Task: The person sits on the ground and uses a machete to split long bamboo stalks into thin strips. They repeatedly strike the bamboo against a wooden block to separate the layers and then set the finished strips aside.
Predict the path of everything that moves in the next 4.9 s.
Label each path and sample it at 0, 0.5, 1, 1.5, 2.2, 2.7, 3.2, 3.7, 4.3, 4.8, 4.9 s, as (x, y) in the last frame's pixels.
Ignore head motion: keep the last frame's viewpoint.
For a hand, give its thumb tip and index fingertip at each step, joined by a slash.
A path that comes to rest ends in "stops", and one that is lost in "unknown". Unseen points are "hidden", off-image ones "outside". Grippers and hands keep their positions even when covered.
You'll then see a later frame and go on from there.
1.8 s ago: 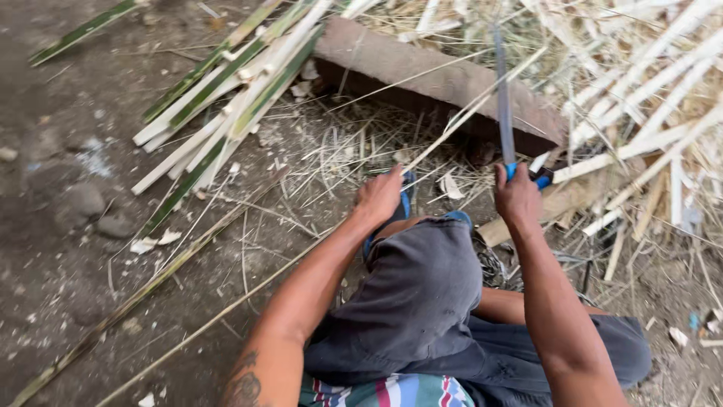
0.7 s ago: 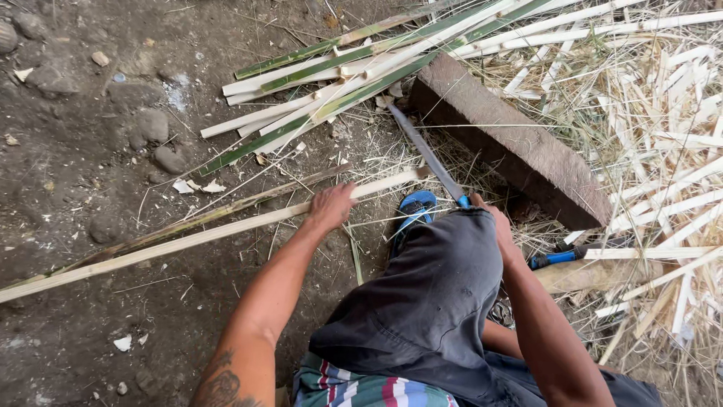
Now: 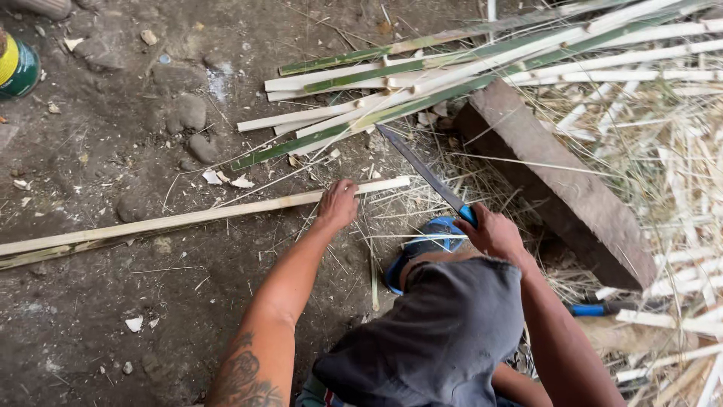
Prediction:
machete with blue handle: (432, 181) (421, 122) (421, 122) (493, 138) (582, 221) (648, 278) (662, 299) (721, 319) (637, 283) (633, 278) (630, 259)
long thin pale bamboo strip: (192, 218) (313, 215) stops
long pale bamboo slat with nodes: (486, 70) (486, 70) (474, 58) (590, 41) outside outside outside outside outside (696, 193) (691, 191)
left hand: (357, 200)/(356, 185) (353, 107)/(338, 94) (354, 113)/(342, 110) (396, 136)/(379, 124) (478, 214)/(456, 208) (522, 218)/(501, 219) (553, 221)/(546, 212) (591, 241)/(595, 231) (673, 268)/(676, 266) (514, 226)/(492, 224) (496, 228)/(484, 236)
right hand: (455, 222)/(474, 219) (431, 163)/(445, 162) (432, 164)/(443, 166) (492, 200)/(507, 195) (561, 265)/(566, 276) (593, 299)/(589, 307) (606, 318)/(597, 325) (640, 336)/(629, 331) (598, 318)/(586, 326) (609, 324)/(621, 320) (613, 313)/(626, 307)

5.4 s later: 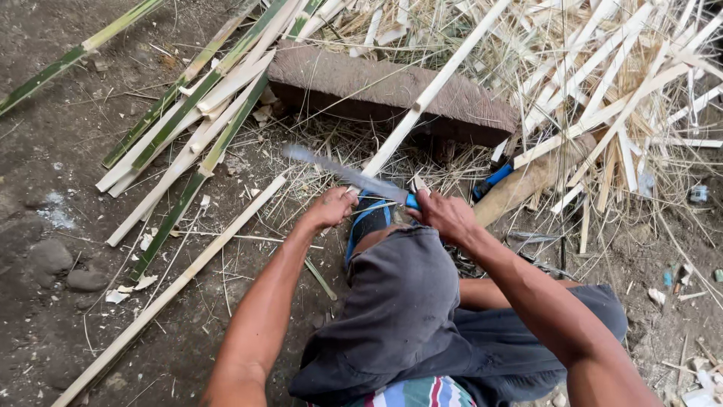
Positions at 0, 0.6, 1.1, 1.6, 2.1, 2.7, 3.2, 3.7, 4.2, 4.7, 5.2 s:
machete with blue handle: (364, 182) (385, 152) (374, 175) (440, 127) (433, 118) (429, 123) (361, 148) (376, 150) (421, 122) (431, 112) (420, 119)
long pale bamboo slat with nodes: (463, 51) (461, 52) (456, 54) (449, 72) (417, 100) (398, 127) (372, 156) (355, 168) (342, 194) (332, 196) (333, 201)
left hand: (353, 191)/(353, 205) (355, 192)/(353, 202) (345, 198)/(343, 210) (332, 218)/(333, 231) (321, 223)/(328, 238) (299, 204)/(320, 220) (362, 170)/(360, 181) (344, 184)/(344, 200) (329, 205)/(331, 220) (326, 201)/(328, 207) (319, 211)/(322, 229)
right hand: (419, 192)/(436, 192) (426, 193)/(442, 189) (439, 174)/(448, 174) (455, 160)/(475, 160) (458, 154)/(479, 155) (453, 164)/(470, 172) (412, 178)/(434, 178) (427, 174)/(442, 175) (437, 159)/(458, 161) (457, 154)/(475, 161) (449, 155)/(470, 156)

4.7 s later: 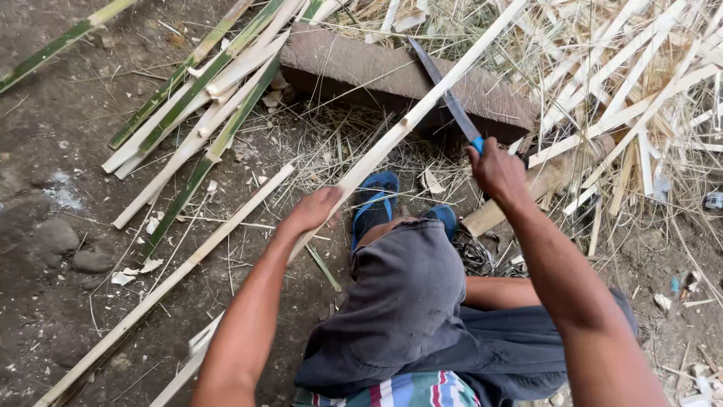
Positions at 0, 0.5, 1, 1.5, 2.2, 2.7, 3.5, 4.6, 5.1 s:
machete with blue handle: (452, 104) (440, 111) (444, 109) (441, 114) (376, 170) (473, 102) (412, 132) (449, 109) (428, 111)
long pale bamboo slat with nodes: (345, 187) (346, 192) (363, 187) (344, 208) (359, 191) (340, 212) (359, 180) (363, 189) (349, 195)
left hand: (339, 192)/(340, 198) (332, 202)/(334, 220) (367, 190)/(364, 202) (345, 210)/(350, 217) (361, 193)/(354, 209) (328, 232)/(327, 235) (382, 151)/(378, 163) (388, 147)/(391, 158) (351, 184)/(351, 199)
right hand: (476, 149)/(494, 157) (469, 150)/(491, 152) (461, 153)/(483, 156) (469, 152)/(486, 160) (436, 173)/(455, 168) (484, 143)/(507, 148) (441, 169)/(459, 170) (461, 156)/(482, 164) (447, 153)/(465, 159)

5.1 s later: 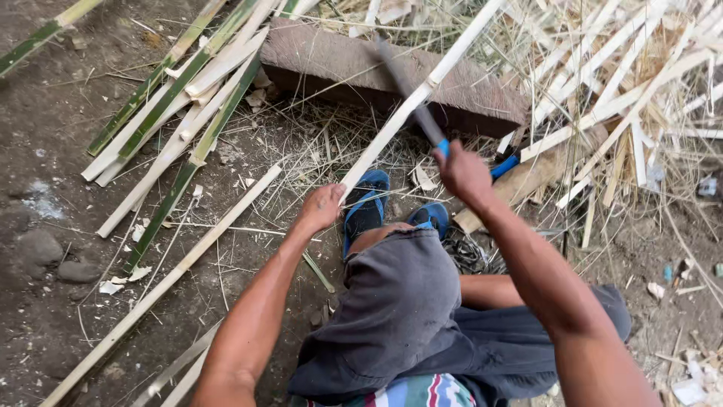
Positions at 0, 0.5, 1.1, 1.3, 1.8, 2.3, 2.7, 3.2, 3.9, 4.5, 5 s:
machete with blue handle: (418, 107) (367, 168) (437, 103) (399, 114) (452, 97) (443, 106) (447, 108) (426, 114) (437, 95) (410, 113) (468, 107)
long pale bamboo slat with nodes: (339, 194) (339, 202) (341, 197) (339, 200) (350, 196) (340, 208) (334, 220) (344, 207) (321, 214) (331, 208) (298, 246)
left hand: (341, 183)/(341, 198) (338, 193)/(338, 197) (379, 154)/(378, 168) (360, 181)/(358, 197) (400, 144)/(384, 139) (347, 188)/(345, 208) (332, 211)/(332, 225) (385, 159)/(383, 177) (333, 203)/(332, 221) (364, 179)/(359, 200) (325, 212)/(322, 226)
right hand: (438, 151)/(457, 156) (433, 178)/(443, 176) (443, 151)/(460, 155) (449, 152)/(467, 148) (468, 139)/(486, 145) (462, 141)/(483, 146) (469, 142)/(491, 142) (446, 160)/(464, 163) (463, 140)/(483, 141) (461, 143)/(469, 137) (484, 146)/(505, 148)

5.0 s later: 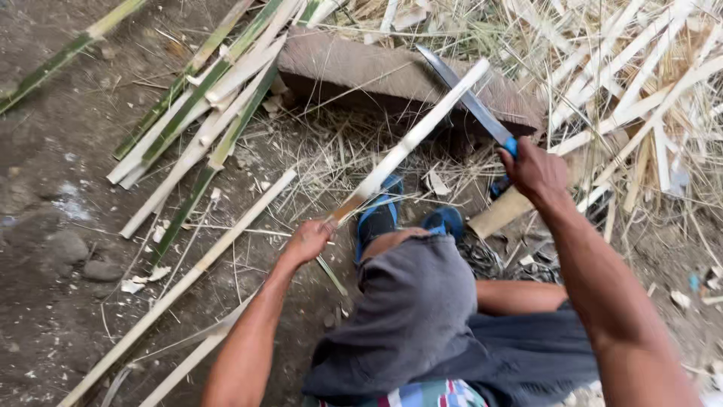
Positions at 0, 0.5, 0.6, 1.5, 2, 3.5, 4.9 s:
machete with blue handle: (474, 107) (472, 97) (391, 151) (543, 156) (530, 165) (484, 167) (506, 145)
long pale bamboo slat with nodes: (305, 246) (295, 241) (299, 246) (340, 173) stops
thin flexible peeled bamboo layer: hidden hidden hidden (517, 137) (472, 161) (373, 223) (384, 192)
left hand: (332, 213)/(329, 227) (327, 210)/(322, 230) (330, 208)/(326, 228) (433, 153)/(427, 118) (385, 219)/(377, 189) (405, 200)/(413, 190) (402, 192)/(402, 187)
right hand: (491, 146)/(512, 148) (489, 144)/(505, 156) (454, 175)/(469, 174) (527, 203)/(505, 216) (511, 209)/(492, 222) (483, 209)/(467, 222) (499, 197)/(489, 211)

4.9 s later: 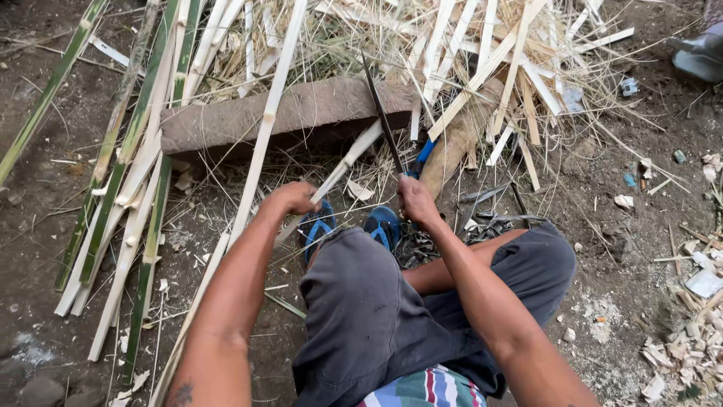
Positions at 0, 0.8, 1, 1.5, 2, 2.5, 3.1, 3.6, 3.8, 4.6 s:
machete with blue handle: (386, 130) (334, 154) (336, 124) (418, 91) (380, 134) (371, 136) (311, 148) (298, 182) (317, 148) (296, 199)
long pale bamboo slat with nodes: (245, 209) (245, 209) (245, 209) (245, 209) (245, 209) (245, 209) (253, 252) (256, 260) (255, 264) (258, 255)
thin flexible peeled bamboo layer: (303, 215) (238, 176) (203, 187) (311, 170) (342, 93) hidden hidden hidden hidden hidden
left hand: (319, 207)/(319, 203) (223, 202)/(220, 196) (208, 173)/(211, 168) (335, 136)/(334, 135) (381, 145)/(376, 149) (320, 138)/(315, 119) (272, 217)/(270, 202) (279, 221)/(276, 225) (277, 230)/(276, 234) (275, 217)/(280, 227)
right hand: (402, 176)/(401, 192) (360, 192)/(362, 208) (357, 176)/(355, 192) (406, 179)/(401, 177) (398, 183)/(397, 201) (387, 191)/(393, 193) (346, 182)/(367, 176) (340, 205)/(363, 199) (353, 176)/(376, 170) (347, 205)/(367, 196)

